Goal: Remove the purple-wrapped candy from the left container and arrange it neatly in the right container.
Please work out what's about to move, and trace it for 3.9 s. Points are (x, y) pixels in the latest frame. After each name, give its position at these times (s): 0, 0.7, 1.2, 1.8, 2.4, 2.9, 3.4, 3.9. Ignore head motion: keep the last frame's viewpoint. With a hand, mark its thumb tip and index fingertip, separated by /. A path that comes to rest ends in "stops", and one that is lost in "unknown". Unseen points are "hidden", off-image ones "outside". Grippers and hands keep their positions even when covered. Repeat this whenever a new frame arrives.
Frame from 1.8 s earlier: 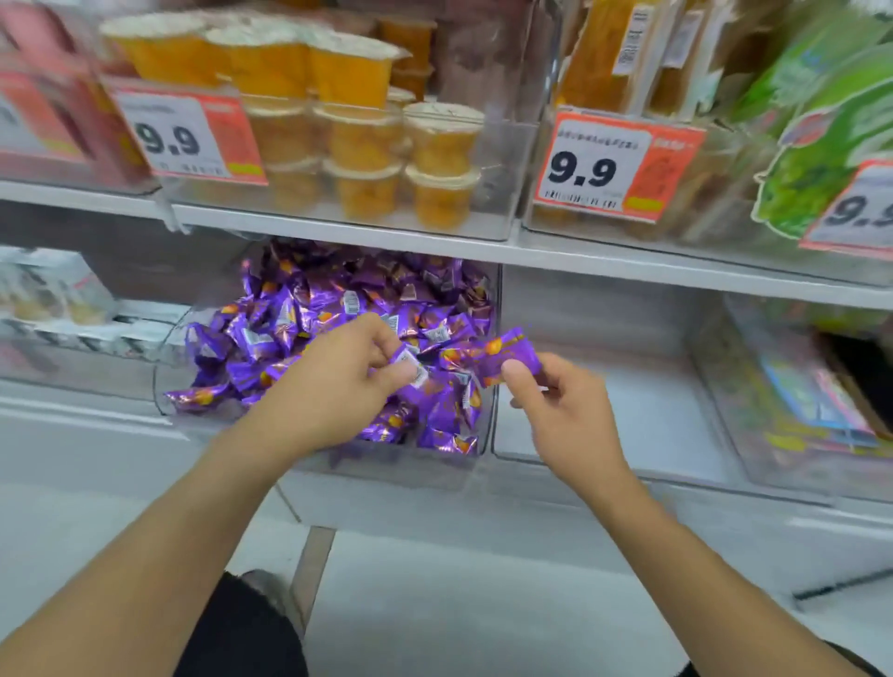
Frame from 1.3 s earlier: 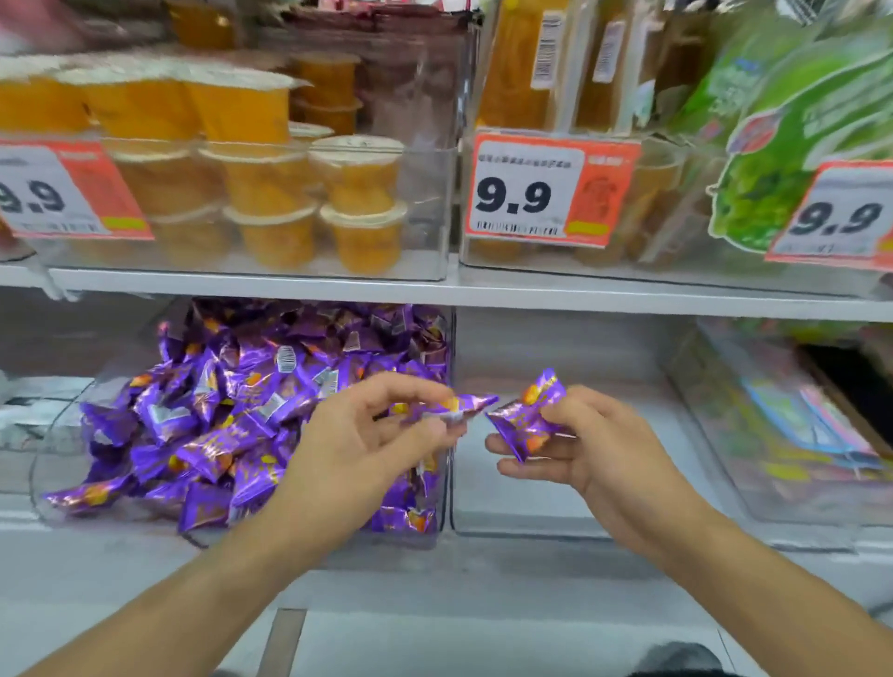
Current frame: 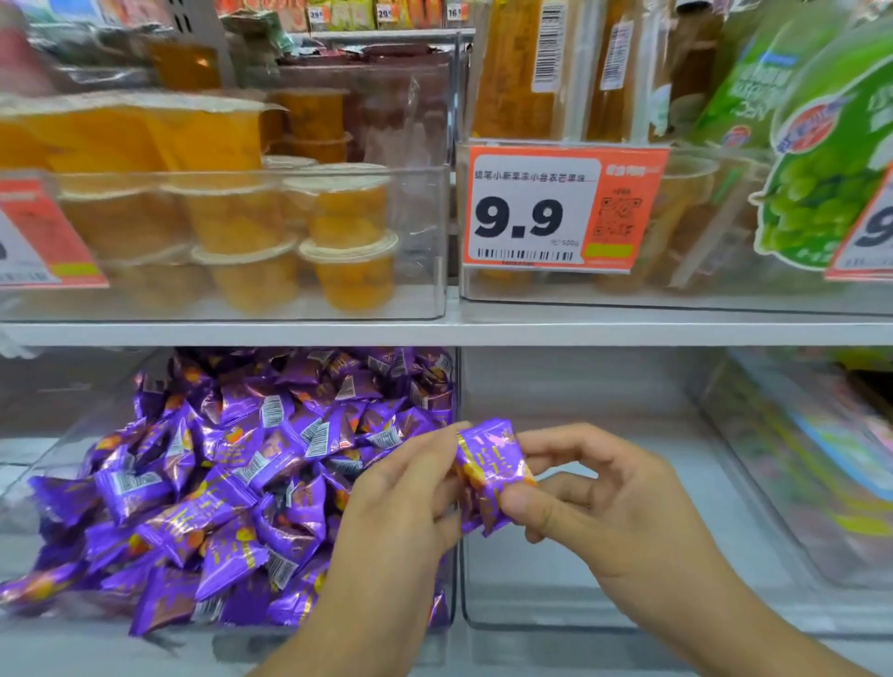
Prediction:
purple-wrapped candy: (493, 468) (523, 435) (498, 419) (492, 417) (495, 450) stops
purple-wrapped candy: (479, 514) (556, 458) (511, 412) (491, 404) (484, 418) stops
purple-wrapped candy: hidden hidden hidden hidden hidden (393, 548) (377, 520) (374, 464)
purple-wrapped candy: hidden hidden hidden hidden hidden (428, 537) (423, 521) (450, 464)
left hand: (458, 436)/(490, 437) (497, 489)/(464, 432) (485, 511)/(457, 458) (482, 505)/(456, 457) (461, 492)/(443, 442) (388, 582)/(400, 489) (401, 564)/(402, 483) (375, 449)/(378, 418)
right hand: (502, 512)/(506, 454) (514, 472)/(538, 436) (497, 443)/(504, 407) (492, 432)/(513, 417) (513, 414)/(522, 398) (402, 598)/(391, 507) (424, 565)/(400, 513) (446, 514)/(457, 429)

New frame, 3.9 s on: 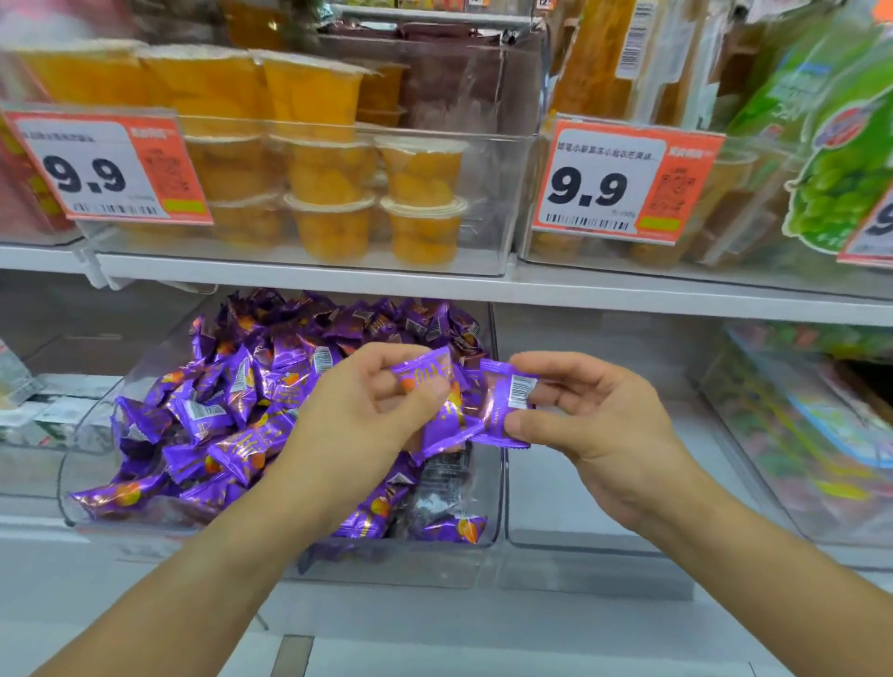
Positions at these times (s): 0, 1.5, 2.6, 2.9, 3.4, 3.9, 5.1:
purple-wrapped candy: (437, 401) (463, 422) (533, 427) (535, 414) (467, 403) (466, 402) (480, 408)
purple-wrapped candy: (502, 405) (518, 400) (557, 412) (560, 396) (479, 375) (477, 377) (489, 381)
left hand: (440, 386)/(438, 363) (487, 410)/(480, 401) (533, 422)/(542, 416) (559, 435)/(538, 398) (462, 396)/(455, 385) (461, 393)/(454, 385) (477, 398)/(464, 386)
right hand: (501, 445)/(512, 373) (540, 423)/(534, 384) (518, 473)/(525, 399) (532, 462)/(543, 389) (531, 448)/(526, 410) (517, 419)/(511, 401) (516, 411)/(524, 389)

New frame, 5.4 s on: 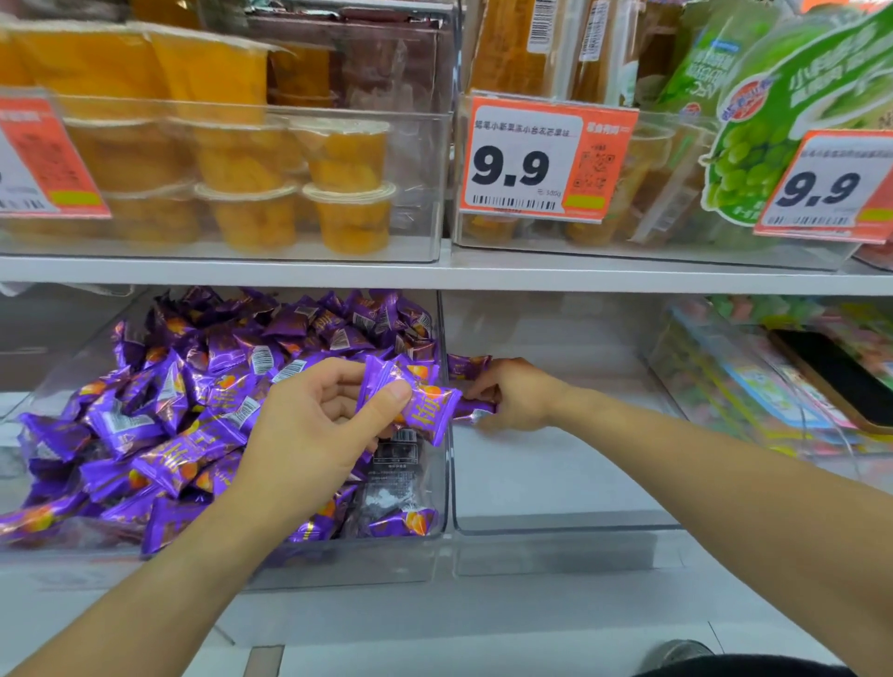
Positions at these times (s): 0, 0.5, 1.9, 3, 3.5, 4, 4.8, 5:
purple-wrapped candy: (474, 409) (472, 384) hidden (470, 376) stops
purple-wrapped candy: (412, 399) (413, 402) (451, 384) (475, 398) (475, 392) (474, 393) hidden hidden
purple-wrapped candy: (421, 371) (423, 374) (462, 354) (480, 384) (479, 379) (480, 380) hidden hidden
left hand: (405, 389)/(395, 381) (407, 392)/(398, 382) (448, 382)/(439, 369) (464, 445)/(445, 404) (465, 445)/(447, 411) (458, 445)/(446, 412) (290, 349)/(304, 347) (282, 353)/(296, 353)
right hand: (477, 424)/(471, 403) (484, 368)/(483, 371) (458, 420)/(446, 341) (466, 421)/(487, 366) (462, 411)/(483, 373) (464, 405)/(491, 369) (363, 457)/(347, 410) (362, 418)/(365, 413)

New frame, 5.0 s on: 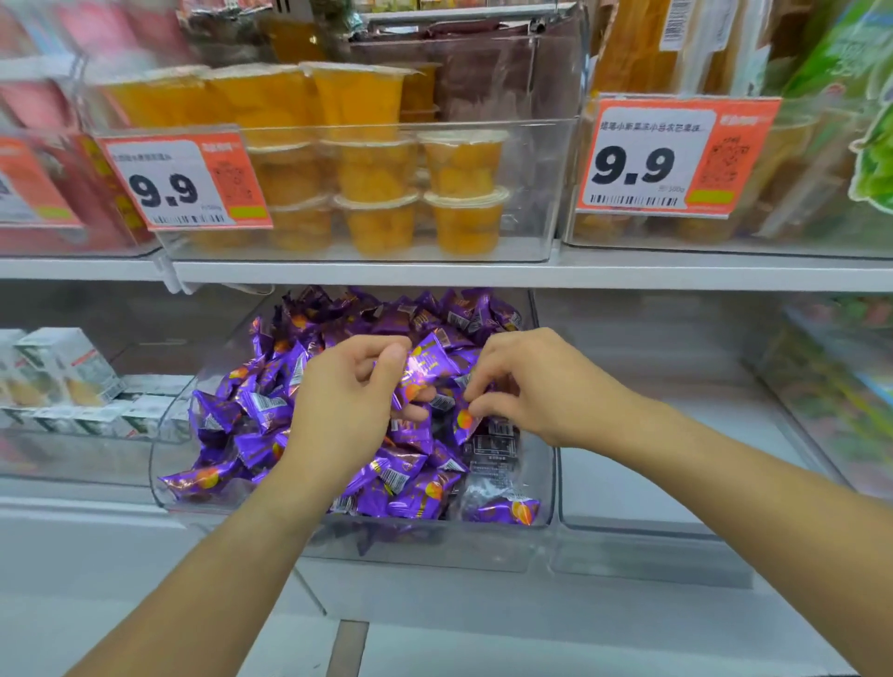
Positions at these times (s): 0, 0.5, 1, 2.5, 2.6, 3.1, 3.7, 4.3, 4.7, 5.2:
purple-wrapped candy: (424, 367) (545, 374) (587, 407) (623, 402) (599, 416) (580, 422) (576, 426) (576, 436) stops
purple-wrapped candy: (467, 417) (565, 405) (577, 369) (609, 393) (582, 404) (569, 410) (566, 414) (563, 419) hidden hidden
purple-wrapped candy: hidden hidden hidden hidden hidden hidden hidden hidden (410, 419) (416, 398)
purple-wrapped candy: hidden hidden hidden hidden hidden hidden hidden hidden (491, 406) (473, 391)
left hand: (399, 346)/(409, 347) (515, 417)/(510, 372) (534, 390)/(555, 389) (564, 444)/(543, 415) (564, 443)/(543, 418) (565, 440)/(543, 426) (565, 442)/(543, 427) (551, 426)/(531, 409) (440, 435)/(423, 411) (460, 419)/(442, 384)
right hand: (465, 410)/(468, 406) (569, 361)/(560, 389) (578, 400)/(609, 376) (608, 432)/(601, 383) (587, 439)/(583, 392) (569, 444)/(576, 403) (564, 445)/(577, 414) (573, 427)/(593, 401) (504, 418)/(506, 402) (468, 409)/(477, 389)

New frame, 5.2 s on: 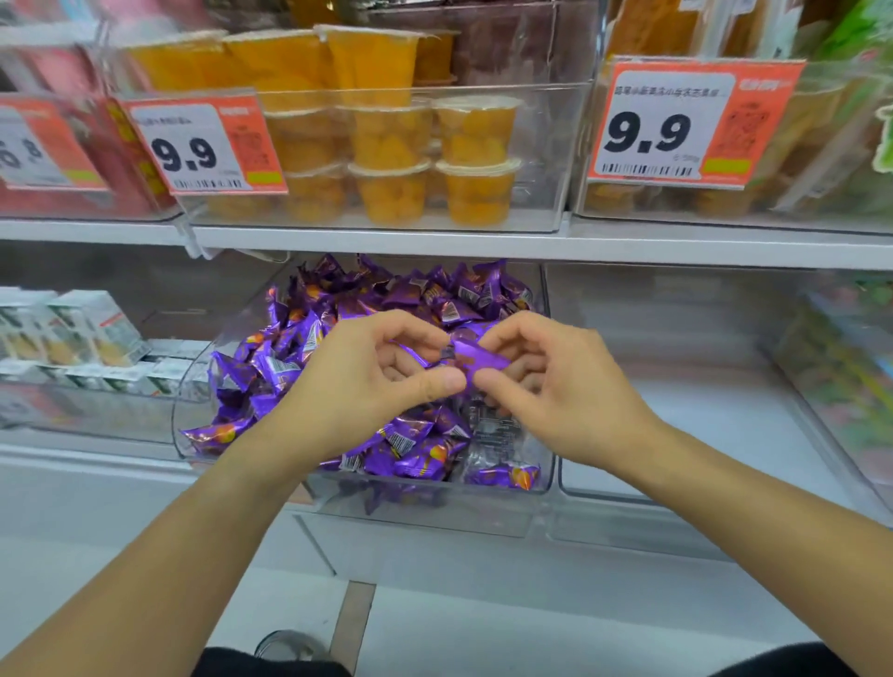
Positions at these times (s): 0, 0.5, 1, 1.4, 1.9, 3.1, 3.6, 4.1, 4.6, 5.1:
purple-wrapped candy: (423, 363) (469, 358) (499, 345) (513, 354) (499, 364) (532, 352) (516, 356) (558, 364) (593, 435) (574, 428)
purple-wrapped candy: (479, 359) (548, 337) (560, 349) (570, 354) (594, 341) (542, 383) (534, 375) (578, 384) (609, 417) (581, 413)
left hand: (464, 384)/(448, 351) (465, 343)/(459, 348) (508, 370)/(497, 300) (527, 384)/(514, 345) (511, 382)/(507, 356) (543, 339)/(550, 348) (514, 317)/(531, 347) (541, 321)/(553, 372) (570, 471)/(553, 415) (571, 466)/(549, 415)
right hand: (473, 376)/(482, 356) (559, 365)/(569, 344) (568, 381)/(579, 342) (574, 382)/(571, 340) (569, 372)/(559, 323) (545, 393)/(553, 333) (541, 405)/(553, 352) (546, 417)/(564, 345) (608, 454)/(584, 417) (581, 444)/(586, 408)

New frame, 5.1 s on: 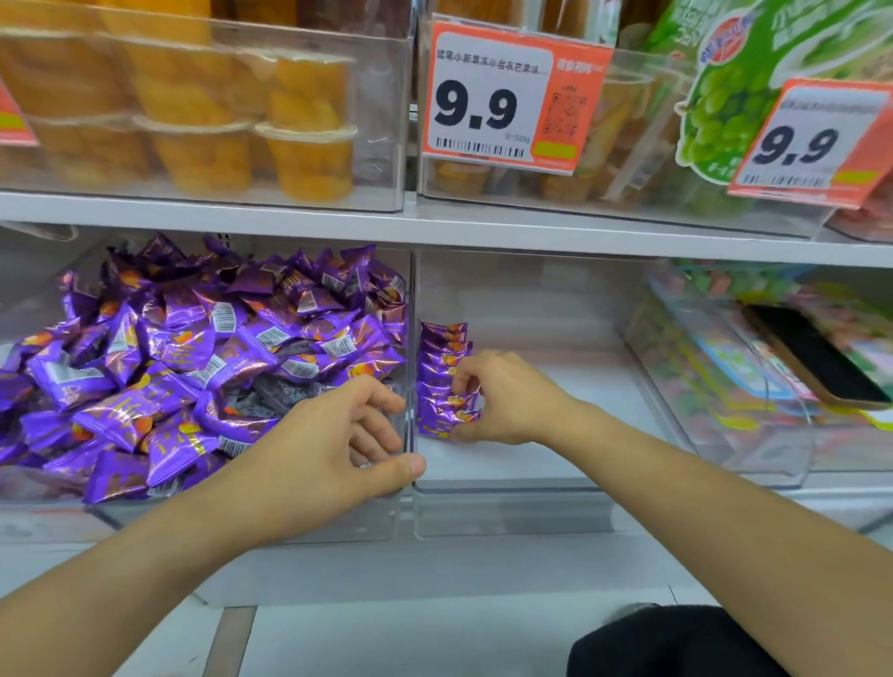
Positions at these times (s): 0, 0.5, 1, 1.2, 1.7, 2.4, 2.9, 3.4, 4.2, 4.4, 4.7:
purple-wrapped candy: (453, 403) (450, 409) (452, 410) (452, 411) (450, 417) (449, 412) (447, 411) (446, 412) (441, 413) stops
left hand: (425, 463)/(405, 411) (425, 465)/(406, 413) (427, 466)/(407, 414) (424, 470)/(407, 414) (425, 465)/(408, 414) (424, 465)/(408, 414) (424, 464)/(408, 415) (423, 465)/(408, 417) (342, 389)/(341, 344) (311, 377)/(326, 328) (302, 360)/(304, 358)
right hand: (453, 434)/(459, 397) (446, 437)/(461, 397) (439, 427)/(463, 400) (440, 432)/(464, 400) (453, 448)/(462, 386) (449, 438)/(448, 385) (447, 439)/(452, 390) (449, 438)/(455, 390) (446, 421)/(459, 378) (443, 356)/(449, 348) (389, 367)/(391, 355)

